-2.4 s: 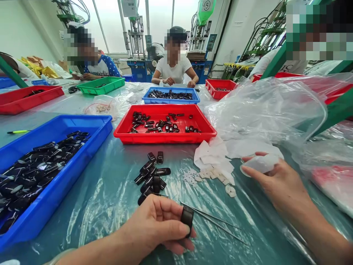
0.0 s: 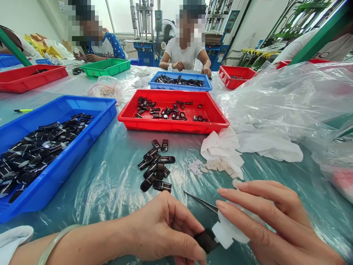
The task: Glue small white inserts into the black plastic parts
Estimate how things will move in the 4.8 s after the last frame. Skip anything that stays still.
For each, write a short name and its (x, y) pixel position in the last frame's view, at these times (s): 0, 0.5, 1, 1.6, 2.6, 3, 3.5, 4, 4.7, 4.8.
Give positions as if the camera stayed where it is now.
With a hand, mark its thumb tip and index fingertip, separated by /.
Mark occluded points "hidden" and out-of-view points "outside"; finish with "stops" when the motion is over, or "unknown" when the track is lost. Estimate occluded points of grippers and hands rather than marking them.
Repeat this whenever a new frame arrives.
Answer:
black plastic part: (206, 241) (205, 243) (206, 244) (207, 248) (205, 239) (197, 221) (192, 223) (193, 212) (192, 214) (195, 218)
translucent glue bottle: (236, 225) (238, 225) (235, 224) (234, 225) (236, 211) (267, 170) (273, 165) (267, 165) stops
left hand: (208, 258)/(216, 253) (209, 258)/(215, 257) (210, 263)/(218, 259) (210, 264)/(219, 262) (211, 259)/(217, 256) (207, 242)/(206, 234) (199, 235)/(201, 229) (209, 225)/(201, 223) (198, 206)/(200, 224) (205, 231)/(206, 227)
right hand: (246, 218)/(219, 207) (247, 224)/(218, 211) (245, 229)/(216, 212) (244, 220)/(216, 209) (240, 199)/(219, 187) (242, 171)/(244, 162) (251, 159)/(252, 158) unknown

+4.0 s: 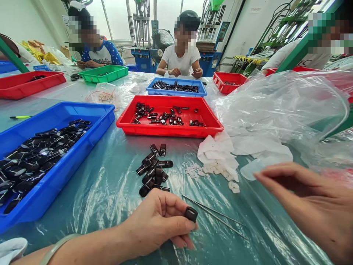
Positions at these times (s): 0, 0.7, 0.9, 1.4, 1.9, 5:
black plastic part: (190, 216) (190, 218) (193, 222) (195, 233) (195, 232) (190, 228)
white oval insert: hidden (232, 181) (228, 182) (207, 221) (207, 215) (193, 225)
left hand: (205, 227)/(198, 226) (195, 209)/(198, 227) (202, 234)/(203, 230) (199, 248)/(207, 236) (199, 247)/(206, 237) (199, 241)/(205, 241)

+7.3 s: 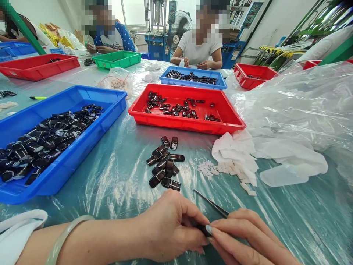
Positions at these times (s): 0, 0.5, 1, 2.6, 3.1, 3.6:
metal tweezers: (216, 207) (216, 207) (216, 207) (216, 207) (216, 207) (245, 234)
white oval insert: (209, 230) (209, 228) (209, 216) hidden hidden hidden
left hand: (211, 245)/(222, 249) (208, 243)/(220, 251) (217, 232)/(213, 238) unknown

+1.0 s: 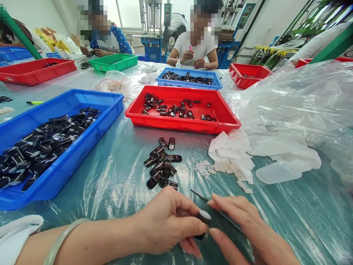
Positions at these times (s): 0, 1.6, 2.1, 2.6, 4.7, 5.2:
black plastic part: (154, 180) (154, 180) (154, 180) (156, 181) (189, 208) (191, 214)
metal tweezers: (222, 213) (222, 213) (222, 213) (229, 221) (204, 201) (204, 201)
translucent glue bottle: (276, 173) (276, 173) (276, 173) (276, 173) (276, 173) (283, 169)

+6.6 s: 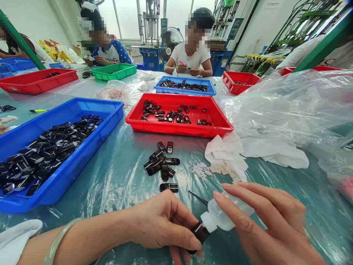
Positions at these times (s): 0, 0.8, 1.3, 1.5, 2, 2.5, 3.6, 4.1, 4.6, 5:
black plastic part: (199, 236) (197, 236) (197, 237) (197, 238) (198, 239) (198, 240) (199, 236) (195, 237) (193, 229) (195, 232)
translucent glue bottle: (229, 210) (228, 214) (228, 216) (227, 215) (226, 213) (225, 213) (263, 176) (273, 169) (270, 171) (270, 171)
left hand: (208, 246)/(210, 256) (203, 244)/(209, 252) (200, 246)/(207, 260) (203, 247)/(205, 260) (201, 250)/(201, 255) (201, 253)/(202, 259) (204, 258)/(211, 243) (202, 258)/(209, 241) (198, 246)/(204, 238) (199, 248)/(206, 238)
right hand: (242, 217)/(215, 200) (240, 210)/(216, 202) (240, 216)/(214, 204) (239, 217)/(215, 205) (237, 216)/(214, 201) (237, 212)/(214, 201) (245, 180)/(249, 168) (259, 166)/(265, 175) (271, 174)/(274, 173) (234, 180)/(235, 187)

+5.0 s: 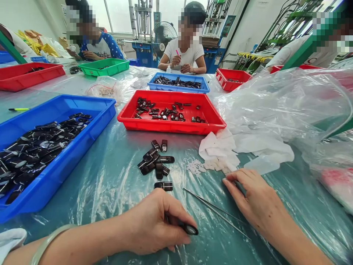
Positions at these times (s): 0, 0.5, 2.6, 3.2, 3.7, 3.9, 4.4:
white oval insert: (225, 177) (203, 211) (193, 224) (194, 226) stops
tiny white insert: hidden hidden hidden hidden hidden (200, 181) (206, 212)
left hand: (193, 245)/(200, 234) (193, 242)/(200, 231) (191, 238)/(198, 245) (191, 240)/(195, 245) (190, 240)/(197, 242) (190, 240)/(198, 239) (189, 241)/(199, 235)
right hand: (226, 176)/(228, 183) (209, 211)/(202, 213) (205, 219)/(193, 214) (204, 183)/(200, 184) (204, 181)/(200, 184) (204, 182)/(204, 186) (206, 207)/(209, 217)

